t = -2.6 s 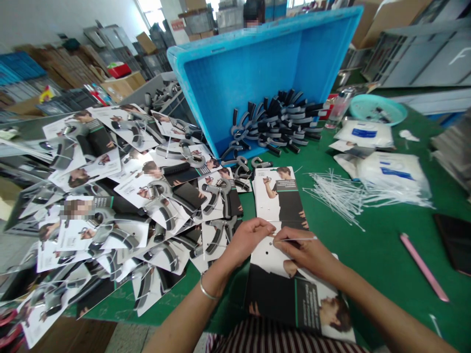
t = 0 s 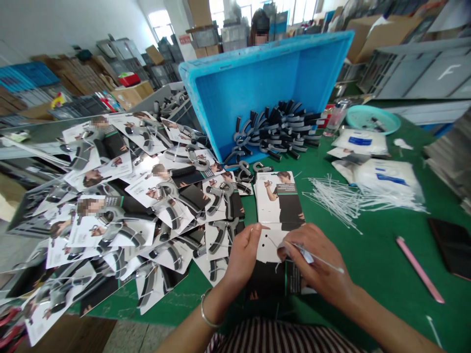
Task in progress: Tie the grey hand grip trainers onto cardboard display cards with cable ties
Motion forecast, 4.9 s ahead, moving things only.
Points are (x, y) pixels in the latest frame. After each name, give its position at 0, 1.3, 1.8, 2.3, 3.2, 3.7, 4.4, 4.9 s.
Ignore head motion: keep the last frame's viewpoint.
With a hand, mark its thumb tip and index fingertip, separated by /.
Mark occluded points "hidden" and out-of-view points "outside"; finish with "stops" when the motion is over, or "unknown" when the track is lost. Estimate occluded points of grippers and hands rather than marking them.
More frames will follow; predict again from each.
printed cardboard display card: (280, 265) (289, 300) (280, 301) (279, 301) (277, 306) (278, 309) (276, 296) (276, 304)
white cable tie: (312, 256) (289, 245) (276, 252) hidden hidden hidden (276, 252) (274, 256)
left hand: (260, 226)/(269, 229) (264, 266)/(263, 262) (255, 263)/(259, 263) (254, 252)/(252, 250) unknown
right hand: (288, 247)/(285, 252) (278, 254)/(277, 256) (271, 256)/(268, 258) (271, 255)/(266, 257) (267, 263)/(262, 261) (269, 266)/(263, 265) (273, 255)/(271, 254) (273, 260)/(268, 260)

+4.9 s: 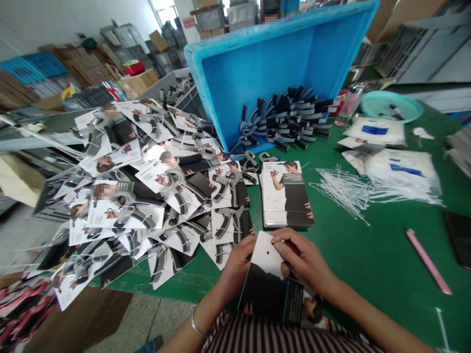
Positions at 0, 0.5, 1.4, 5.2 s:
printed cardboard display card: (280, 284) (281, 285) (275, 287) (296, 195)
left hand: (266, 255)/(274, 250) (267, 258)/(275, 257) (262, 247)/(264, 240) (275, 231)/(281, 225)
right hand: (278, 245)/(273, 244) (279, 246)/(274, 245) (265, 262)/(265, 264) (307, 237)/(297, 228)

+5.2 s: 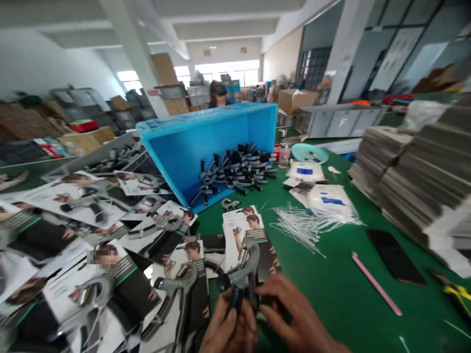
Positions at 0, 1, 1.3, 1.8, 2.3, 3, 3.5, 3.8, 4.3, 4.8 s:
printed cardboard display card: (252, 251) (247, 254) (247, 252) (248, 253) (249, 256) (250, 253) (249, 261) (249, 258) stops
grey hand grip trainer: (244, 273) (246, 247) (245, 247) (247, 248) (248, 253) (248, 252) (248, 257) (248, 257) (245, 260) (244, 257)
left hand: (234, 306)/(240, 295) (237, 247)/(238, 242) (239, 232)/(247, 230) (245, 239)/(247, 239) (245, 243)/(249, 243) (244, 255)/(248, 240) (245, 254)/(246, 245) (245, 261)/(247, 246) (240, 260)/(245, 246) (242, 248)/(245, 243)
right hand: (268, 302)/(258, 292) (263, 258)/(265, 253) (258, 268)/(247, 267) (268, 271)/(249, 269) (258, 272)/(253, 272) (254, 282)/(248, 261) (256, 284)/(253, 278) (269, 283)/(249, 268) (255, 281)/(243, 272) (252, 273)/(250, 273)

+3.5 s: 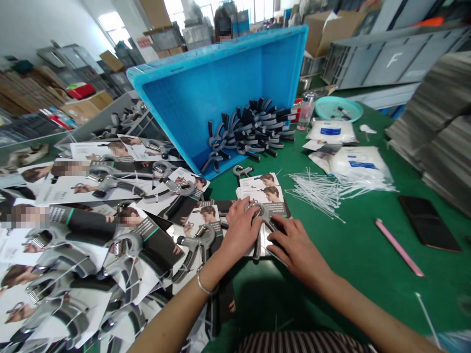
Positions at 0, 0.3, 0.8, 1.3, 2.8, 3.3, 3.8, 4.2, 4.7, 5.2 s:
left hand: (260, 219)/(261, 211) (260, 225)/(262, 212) (255, 224)/(260, 212) (257, 213)/(259, 208) (263, 209)/(265, 209) (263, 213)/(266, 214) (264, 217)/(264, 221) (274, 244)/(269, 235) (254, 242)/(252, 237) (246, 242)/(248, 241)
right hand: (272, 246)/(269, 240) (285, 245)/(264, 231) (271, 243)/(259, 235) (268, 236)/(266, 236) (265, 219)/(265, 223) (265, 216)/(265, 221) (268, 215)/(264, 203) (271, 214)/(266, 205) (265, 250)/(261, 249) (267, 244)/(262, 246)

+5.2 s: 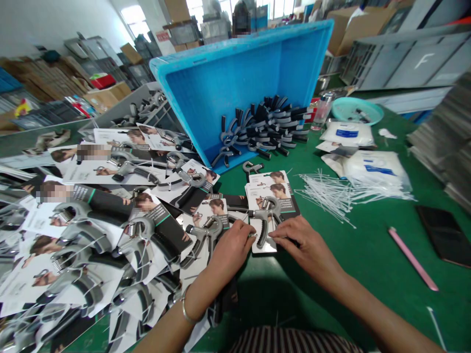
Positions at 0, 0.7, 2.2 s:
left hand: (253, 236)/(255, 236) (261, 235)/(263, 228) (257, 237)/(263, 232)

